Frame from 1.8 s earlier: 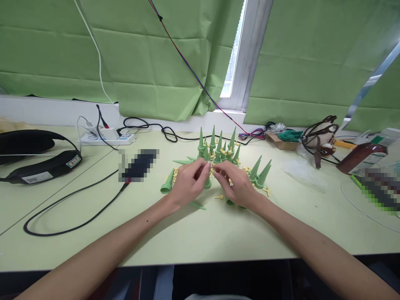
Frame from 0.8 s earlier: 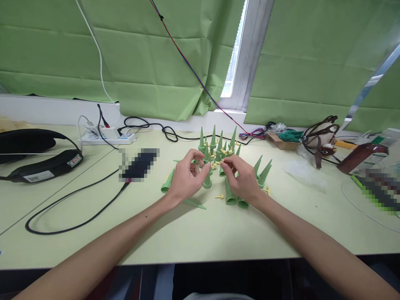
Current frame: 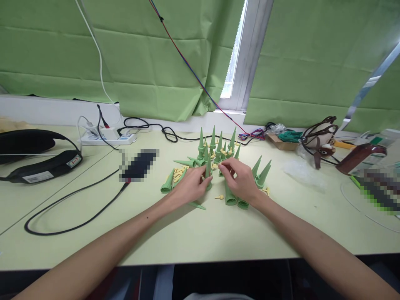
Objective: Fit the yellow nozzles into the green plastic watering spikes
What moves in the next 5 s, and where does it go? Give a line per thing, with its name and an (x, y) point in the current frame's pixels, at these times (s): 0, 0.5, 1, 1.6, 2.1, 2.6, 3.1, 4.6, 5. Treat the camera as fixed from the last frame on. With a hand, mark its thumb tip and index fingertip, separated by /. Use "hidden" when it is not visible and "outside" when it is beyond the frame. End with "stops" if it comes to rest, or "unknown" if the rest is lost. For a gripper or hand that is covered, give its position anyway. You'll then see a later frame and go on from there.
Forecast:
left hand: (213, 177)/(209, 181) (213, 164)/(209, 173) (213, 164)/(210, 172) (214, 167)/(211, 172) (215, 170)/(212, 174) (216, 176)/(216, 172) (209, 179)/(218, 168) (218, 174)/(214, 162) (216, 177)/(216, 164)
right hand: (221, 167)/(221, 171) (219, 170)/(219, 174) (218, 172)/(218, 177) (217, 173)/(218, 179) (217, 171)/(218, 178) (218, 168)/(221, 175) (219, 164)/(223, 173) stops

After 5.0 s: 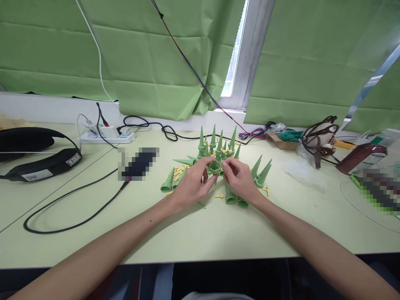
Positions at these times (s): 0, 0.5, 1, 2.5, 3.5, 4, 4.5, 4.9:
left hand: (216, 176)/(216, 163) (216, 172)/(212, 163) (211, 159)/(219, 180) (213, 176)/(221, 173) (218, 165)/(216, 182) (221, 172)/(213, 177) (218, 175)/(219, 172) (211, 175)/(220, 171)

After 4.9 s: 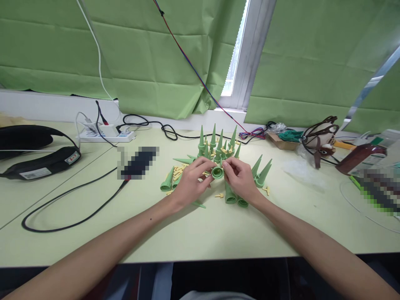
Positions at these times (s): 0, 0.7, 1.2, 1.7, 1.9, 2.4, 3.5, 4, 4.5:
left hand: (211, 175)/(219, 170) (208, 174)/(219, 171) (215, 166)/(215, 169) (220, 169)/(215, 176) (219, 172)/(215, 175) (215, 175)/(221, 169) (219, 167)/(216, 178) (222, 173)/(217, 178) (220, 176)/(217, 170)

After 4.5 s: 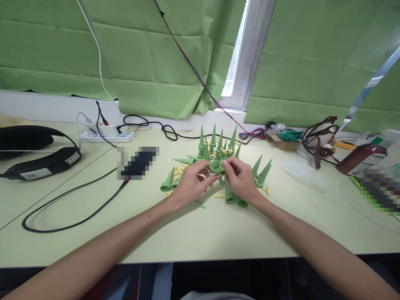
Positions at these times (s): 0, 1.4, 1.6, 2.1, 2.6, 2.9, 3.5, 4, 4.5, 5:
left hand: (220, 176)/(217, 170) (220, 169)/(217, 177) (221, 173)/(219, 177) (219, 175)/(217, 174) (218, 172)/(213, 167) (219, 168)/(216, 179) (220, 168)/(217, 176) (220, 174)/(215, 166) (207, 174)/(217, 168) (218, 164)/(217, 177)

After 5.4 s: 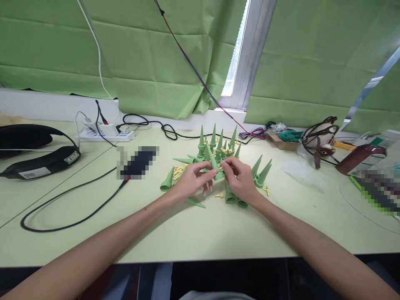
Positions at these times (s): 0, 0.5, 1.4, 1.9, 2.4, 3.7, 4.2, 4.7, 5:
green plastic watering spike: (215, 166) (215, 167) (219, 175) (215, 168) (217, 169) (215, 167) (219, 164) (220, 173) (219, 172)
left hand: (220, 172)/(216, 177) (213, 172)/(221, 166) (219, 168)/(214, 179) (219, 174)/(217, 167) (212, 172)/(215, 167) (215, 172)/(220, 167) (215, 170)/(216, 164) (217, 165)/(216, 179) (221, 172)/(216, 175)

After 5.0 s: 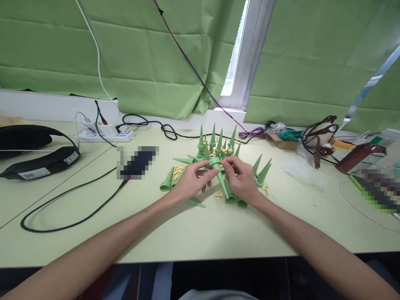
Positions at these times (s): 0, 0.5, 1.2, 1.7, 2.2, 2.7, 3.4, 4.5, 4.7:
green plastic watering spike: (219, 172) (215, 168) (214, 166) (212, 172) (213, 165) (214, 167) (217, 171) stops
left hand: (220, 172)/(216, 175) (219, 173)/(217, 165) (219, 170)/(213, 166) (215, 162)/(219, 176) (219, 169)/(214, 176) (215, 172)/(219, 167) (218, 164)/(217, 181) (213, 171)/(212, 175) (216, 162)/(215, 178)

